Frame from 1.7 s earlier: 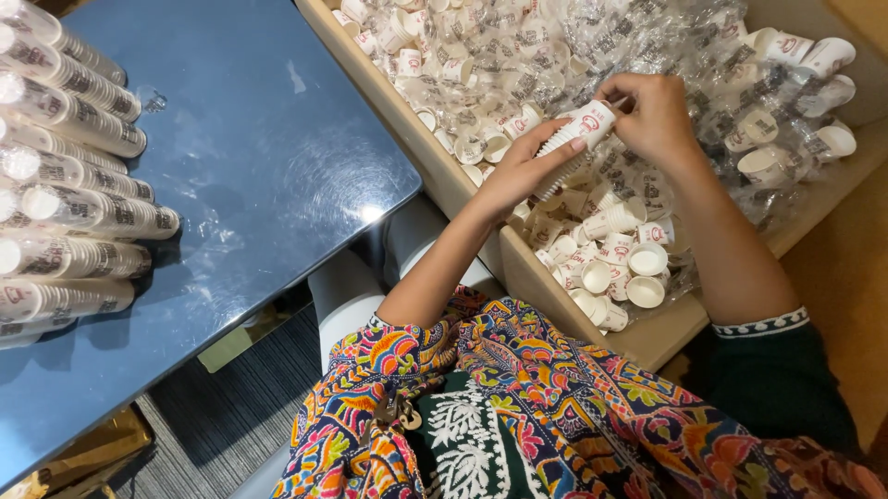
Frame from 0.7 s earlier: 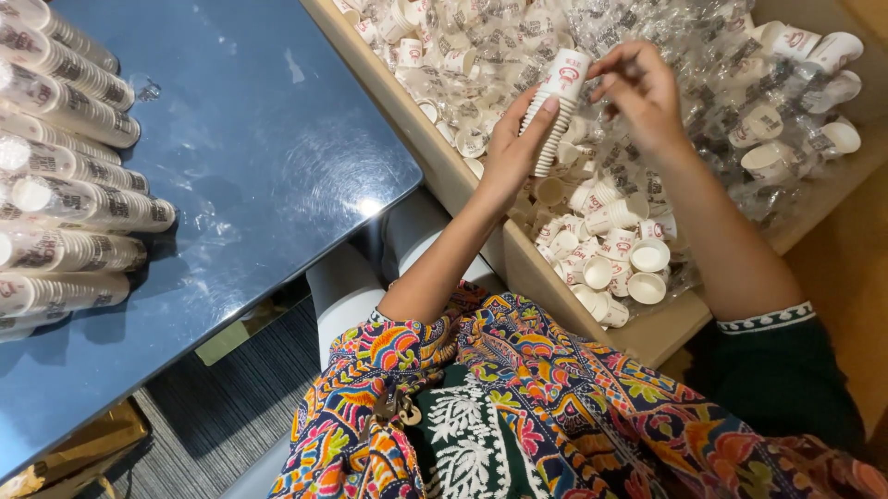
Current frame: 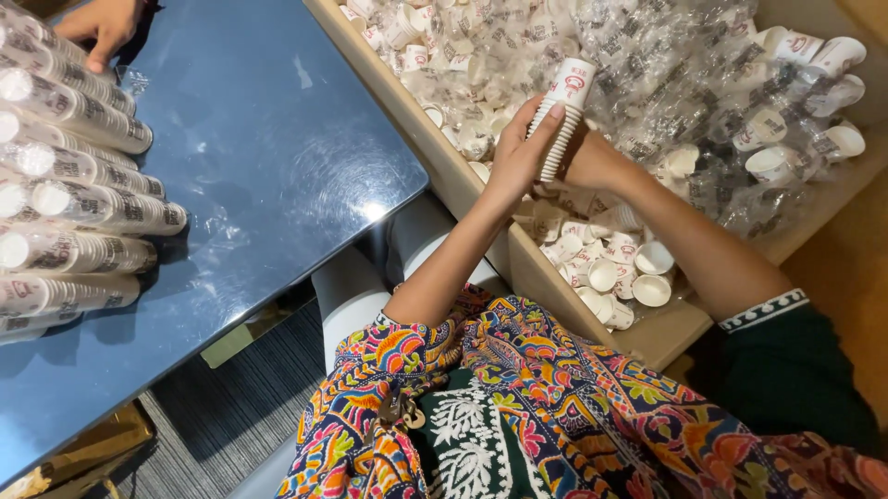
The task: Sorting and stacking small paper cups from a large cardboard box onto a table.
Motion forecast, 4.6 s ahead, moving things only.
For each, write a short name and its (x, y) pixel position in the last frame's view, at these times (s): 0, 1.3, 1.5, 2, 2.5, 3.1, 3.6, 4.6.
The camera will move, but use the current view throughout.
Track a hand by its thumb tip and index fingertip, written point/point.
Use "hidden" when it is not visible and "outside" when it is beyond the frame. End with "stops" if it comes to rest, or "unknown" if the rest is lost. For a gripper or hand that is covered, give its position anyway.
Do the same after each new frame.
stack of nested white paper cups: (561, 118) (572, 134) (570, 134) (568, 128) (577, 139) (573, 132) (578, 144) (575, 140)
small white paper cup: hidden hidden hidden hidden (619, 85) (589, 83) hidden hidden
small white paper cup: hidden hidden hidden hidden hidden hidden (621, 90) (594, 90)
left hand: (557, 109)/(561, 94) (569, 116)/(567, 107) (567, 114)/(572, 103) (560, 112)/(569, 97) (572, 125)/(579, 114) (567, 118)/(572, 98) (571, 126)/(573, 113) (570, 123)/(573, 105)
right hand: (546, 162)/(550, 145) (630, 64)/(600, 74) (634, 62)/(602, 76) (574, 170)/(575, 140) (614, 106)/(616, 64) (592, 135)/(585, 117) (604, 108)/(609, 78) (638, 69)/(635, 85)

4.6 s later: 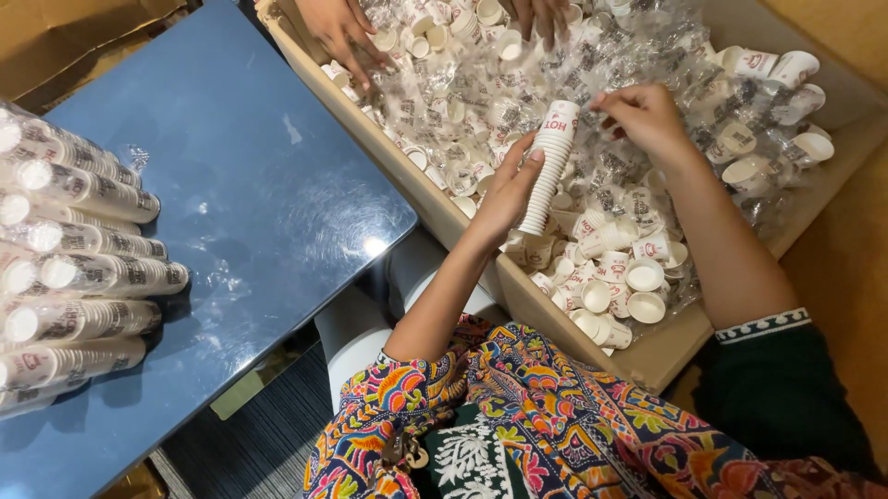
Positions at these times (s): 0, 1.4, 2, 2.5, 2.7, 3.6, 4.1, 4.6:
stack of nested white paper cups: (548, 166) (547, 165) (548, 163) (528, 157) (516, 158) (550, 140) (559, 166) (542, 155)
clear plastic sleeve: hidden (573, 80) (570, 70) (534, 94) (519, 112) (547, 146) (559, 163) (548, 155)
left hand: (540, 151)/(543, 133) (540, 151)/(545, 132) (543, 153)/(543, 134) (518, 143)/(514, 128) (498, 136)/(501, 132) (520, 149)/(526, 156) (558, 176)/(551, 181) (544, 164)/(550, 162)
right hand: (602, 94)/(601, 108) (588, 102)/(591, 87) (593, 102)/(587, 91) (557, 139)/(558, 132) (552, 156)/(541, 141) (567, 136)/(582, 125) (563, 158)/(580, 147) (565, 147)/(573, 136)

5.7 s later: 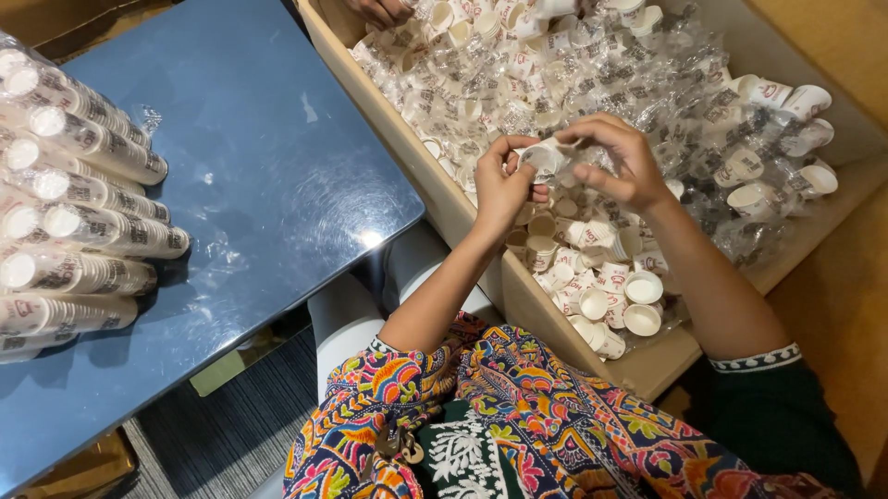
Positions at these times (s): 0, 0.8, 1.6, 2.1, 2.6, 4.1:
stack of nested white paper cups: (547, 158) (572, 124) (556, 143) (537, 148) (519, 166) (155, 369)
clear plastic sleeve: (547, 158) (568, 121) (556, 143) (537, 148) (519, 166) (155, 369)
left hand: (533, 166)/(537, 144) (520, 153)/(517, 131) (542, 145)/(532, 137) (529, 138)/(522, 136) (486, 133)/(493, 128) (55, 328)/outside
right hand: (576, 170)/(563, 140) (556, 156)/(585, 99) (561, 174)/(560, 117) (569, 169)/(554, 123) (575, 165)/(562, 129) (642, 149)/(637, 120)

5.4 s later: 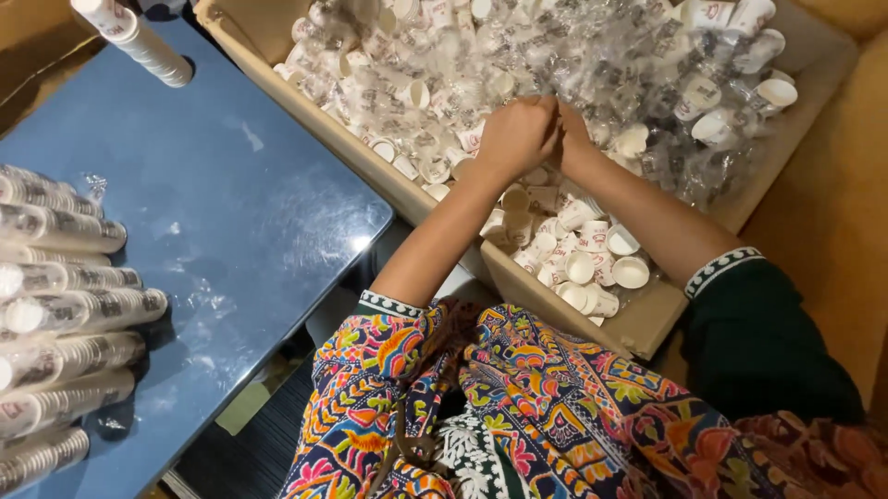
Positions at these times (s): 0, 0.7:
right hand: (531, 129)/(534, 124) (575, 134)/(582, 126)

